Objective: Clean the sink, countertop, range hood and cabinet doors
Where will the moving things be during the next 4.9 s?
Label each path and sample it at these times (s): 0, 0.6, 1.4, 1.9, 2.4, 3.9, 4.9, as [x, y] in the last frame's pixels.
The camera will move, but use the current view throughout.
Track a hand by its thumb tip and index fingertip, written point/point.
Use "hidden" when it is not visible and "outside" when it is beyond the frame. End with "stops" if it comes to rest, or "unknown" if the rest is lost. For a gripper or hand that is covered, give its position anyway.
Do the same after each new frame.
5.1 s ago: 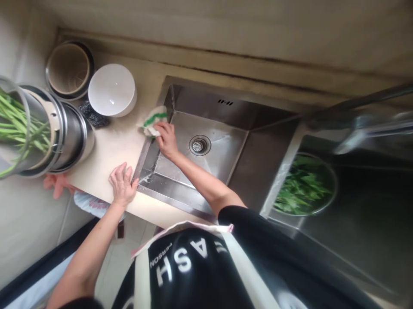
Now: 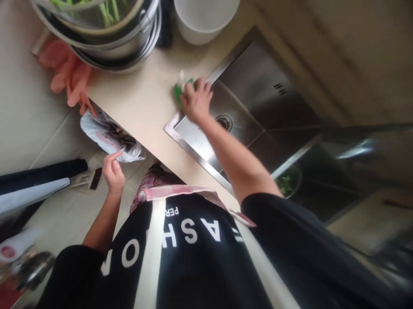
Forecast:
green and white striped cloth: [182, 89] [161, 83] [185, 153] [240, 169] [301, 109] [231, 96] [232, 110]
left hand: [114, 160]/[122, 153] [87, 184]/[100, 179] [113, 134]/[124, 136] [170, 121]/[167, 102] [166, 118]/[161, 105] [169, 127]/[161, 112] [168, 129]/[161, 113]
right hand: [178, 93]/[184, 88] [162, 90]/[166, 74] [186, 170]/[181, 161] [239, 179]/[243, 169] [318, 113]/[335, 102] [236, 89]/[234, 80] [231, 115]/[229, 109]

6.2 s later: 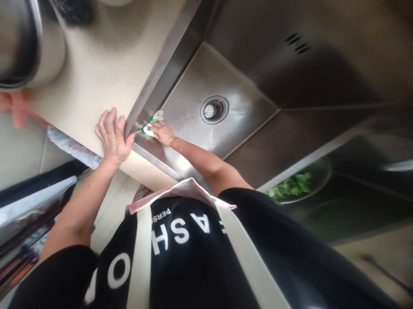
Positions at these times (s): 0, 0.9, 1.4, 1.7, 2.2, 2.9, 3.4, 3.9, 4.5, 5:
green and white striped cloth: [150, 125] [179, 146] [194, 101] [147, 132] [210, 158] [251, 86] [266, 100] [221, 170] [204, 132] [250, 140]
left hand: [133, 133]/[126, 118] [137, 134]/[131, 118] [138, 133]/[131, 117] [138, 133]/[133, 117] [138, 133]/[133, 114] [136, 133]/[129, 112] [135, 133]/[129, 110] [136, 134]/[131, 111] [138, 135]/[133, 113] [138, 134]/[130, 110]
right hand: [151, 132]/[146, 131] [173, 143]/[172, 144] [194, 112]/[191, 105] [152, 136]/[149, 130] [212, 156]/[208, 152] [252, 104]/[250, 91] [260, 105]/[263, 112] [218, 179]/[213, 177] [209, 131]/[204, 131] [233, 145]/[238, 149]

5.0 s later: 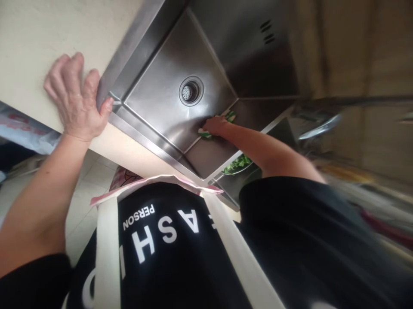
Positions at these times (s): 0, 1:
green and white striped cloth: [216, 125] [147, 82]
right hand: [202, 130]/[206, 133] [151, 90]/[143, 78]

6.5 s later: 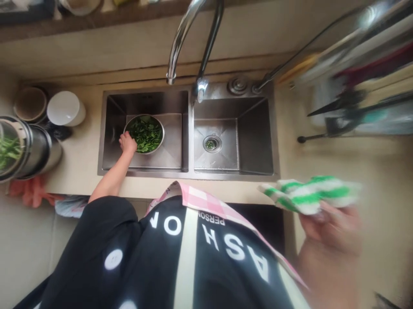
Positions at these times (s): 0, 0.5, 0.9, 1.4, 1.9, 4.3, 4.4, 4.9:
green and white striped cloth: [311, 194] [300, 182] [269, 158] [236, 137] [236, 137] hidden hidden hidden
chrome gooseneck faucet: [188, 19] [192, 15] [271, 49] [266, 67] [266, 67] hidden hidden hidden
small metal drain strainer: [212, 143] [212, 143] [212, 143] [214, 143] [218, 142] [77, 214] [78, 214] [79, 219]
left hand: [140, 132]/[137, 131] [187, 47]/[188, 35] outside/[271, 39] [173, 137]/[166, 140] [188, 145]/[181, 147] [67, 217]/[76, 206] [66, 217]/[77, 206] [66, 217]/[74, 211]
right hand: [314, 203]/[325, 197] [300, 187]/[310, 180] [267, 162]/[273, 154] [216, 147]/[209, 143] [217, 143]/[216, 146] [121, 196]/[117, 196] [108, 206]/[100, 210] [98, 219]/[83, 224]

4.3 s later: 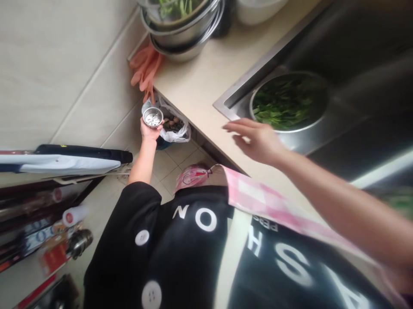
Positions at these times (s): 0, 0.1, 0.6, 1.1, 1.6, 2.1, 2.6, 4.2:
small metal drain strainer: [153, 118] [156, 118] [157, 123] [156, 117] [158, 111] [155, 111] [152, 110] [151, 109]
left hand: [144, 113]/[156, 111] [145, 112]/[158, 111] [148, 112]/[156, 113] [146, 104]/[156, 106] [144, 102]/[152, 101] [141, 102]/[150, 101] [140, 103]/[149, 102] [138, 105]/[145, 100]
right hand: [233, 136]/[220, 133] [200, 134]/[186, 131] [168, 137]/[153, 131] unknown

